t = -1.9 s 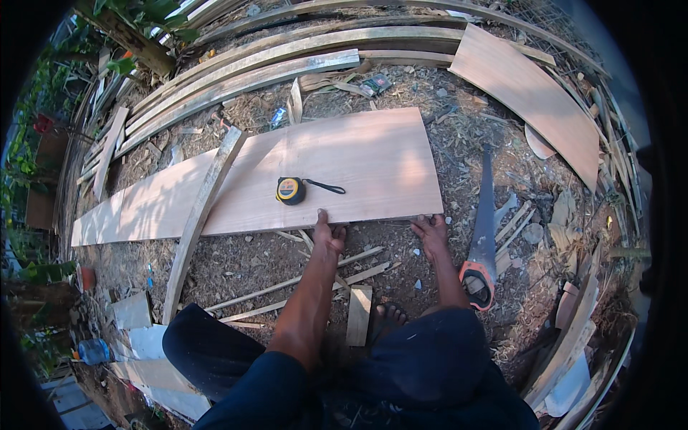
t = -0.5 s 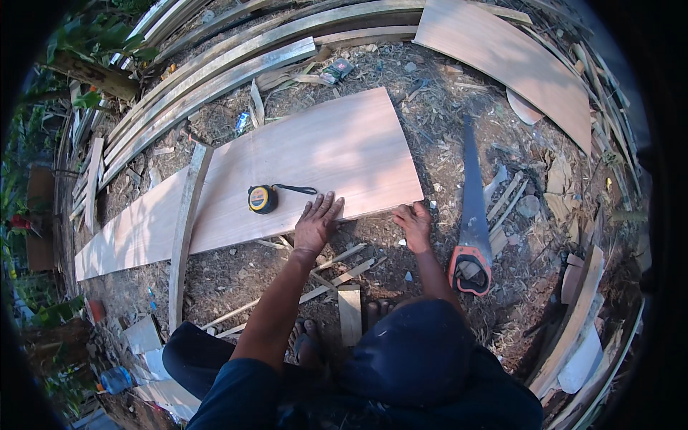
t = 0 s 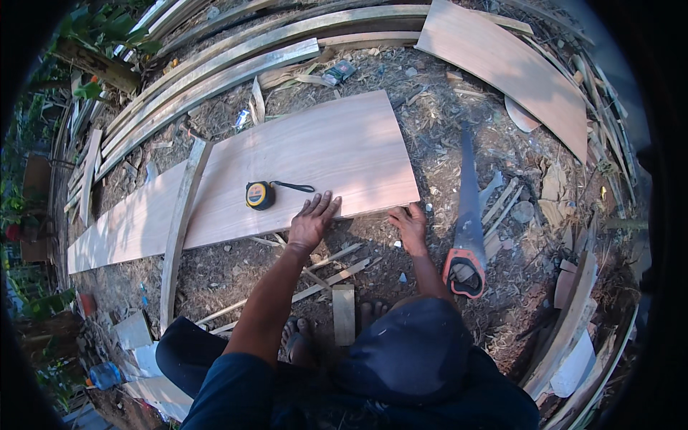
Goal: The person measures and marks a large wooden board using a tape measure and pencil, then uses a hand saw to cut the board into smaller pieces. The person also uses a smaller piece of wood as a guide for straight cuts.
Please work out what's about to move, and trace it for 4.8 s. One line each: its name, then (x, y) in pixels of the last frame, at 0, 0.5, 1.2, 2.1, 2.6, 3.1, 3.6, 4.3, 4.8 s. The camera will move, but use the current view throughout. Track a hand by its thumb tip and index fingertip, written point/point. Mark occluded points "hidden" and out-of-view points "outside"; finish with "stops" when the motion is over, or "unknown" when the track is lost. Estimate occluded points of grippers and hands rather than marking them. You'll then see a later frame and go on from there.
short pale wood block: hidden hidden (375, 213) (368, 225) (369, 223) (369, 222) (372, 228) (354, 244) (342, 262)
long plywood board: (251, 178) (251, 178) (237, 188) stops
left hand: (330, 220)/(338, 197) (314, 224)/(317, 198) (292, 225)/(289, 216) (332, 234)/(331, 228) (333, 232)/(332, 226) (333, 233)/(332, 225) (330, 232)/(330, 221) (313, 227)/(317, 217) (306, 227)/(321, 229)
right hand: (397, 207)/(397, 201) (399, 210)/(406, 196) (414, 210)/(415, 204) (403, 226)/(411, 218) (400, 222)/(409, 214) (401, 222)/(408, 212) (411, 230)/(409, 223) (408, 234)/(400, 232) (389, 246)/(382, 252)

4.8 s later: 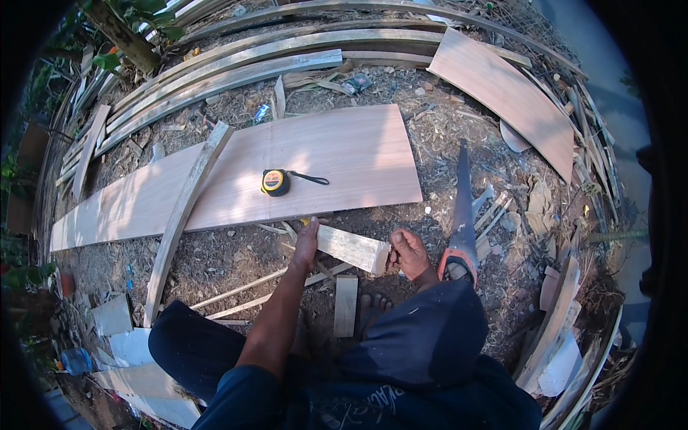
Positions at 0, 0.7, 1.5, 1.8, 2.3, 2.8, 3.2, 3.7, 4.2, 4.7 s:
yellow and black tape measure: (275, 182) (275, 182) (275, 182) (275, 182) (276, 184) (345, 208) (394, 253) (397, 256) (394, 239) (445, 229)
short pale wood block: (351, 248) (363, 266) stops
long plywood board: (255, 173) (255, 173) (218, 117) (242, 130) (254, 176) stops
left hand: (313, 219)/(327, 222) (302, 214)/(313, 220) (208, 166)/(230, 162) (242, 192)/(261, 192) (278, 194)/(266, 168) (349, 230)/(347, 192) (390, 247)/(387, 239) (395, 258)/(401, 235) (363, 230)/(361, 216) (344, 222)/(338, 224)
right hand: (395, 236)/(388, 243) (377, 211)/(371, 211) (417, 154)/(368, 129) (395, 173)/(365, 172) (377, 220)/(373, 221) (387, 233)/(373, 231) (385, 265)/(393, 238) (411, 240)/(389, 243) (388, 257)/(388, 218) (437, 240)/(434, 217)

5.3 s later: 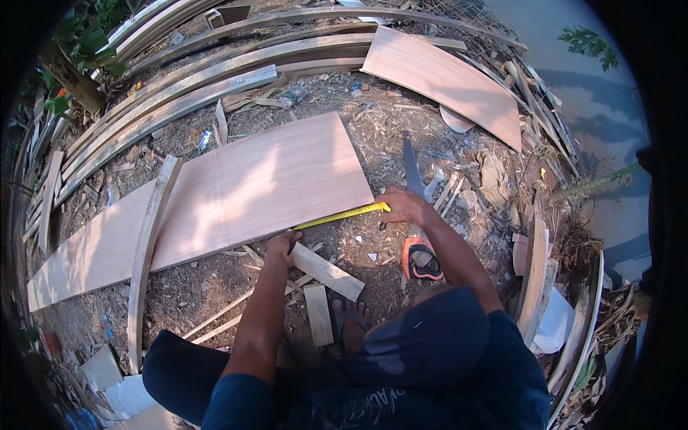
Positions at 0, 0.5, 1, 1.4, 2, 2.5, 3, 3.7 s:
yellow and black tape measure: (388, 209) (389, 209) (395, 276) (387, 298) stops
left hand: (289, 230)/(291, 230) (287, 229)/(289, 229) (296, 257)/(297, 240) (287, 251)/(294, 240) (296, 254)/(298, 242) (297, 255)/(300, 239) (296, 256)/(303, 240) (304, 248)/(307, 237)
right hand: (383, 220)/(377, 204) (382, 221)/(375, 202) (391, 285)/(389, 271) (384, 303)/(382, 288) (384, 305)/(381, 290) stops

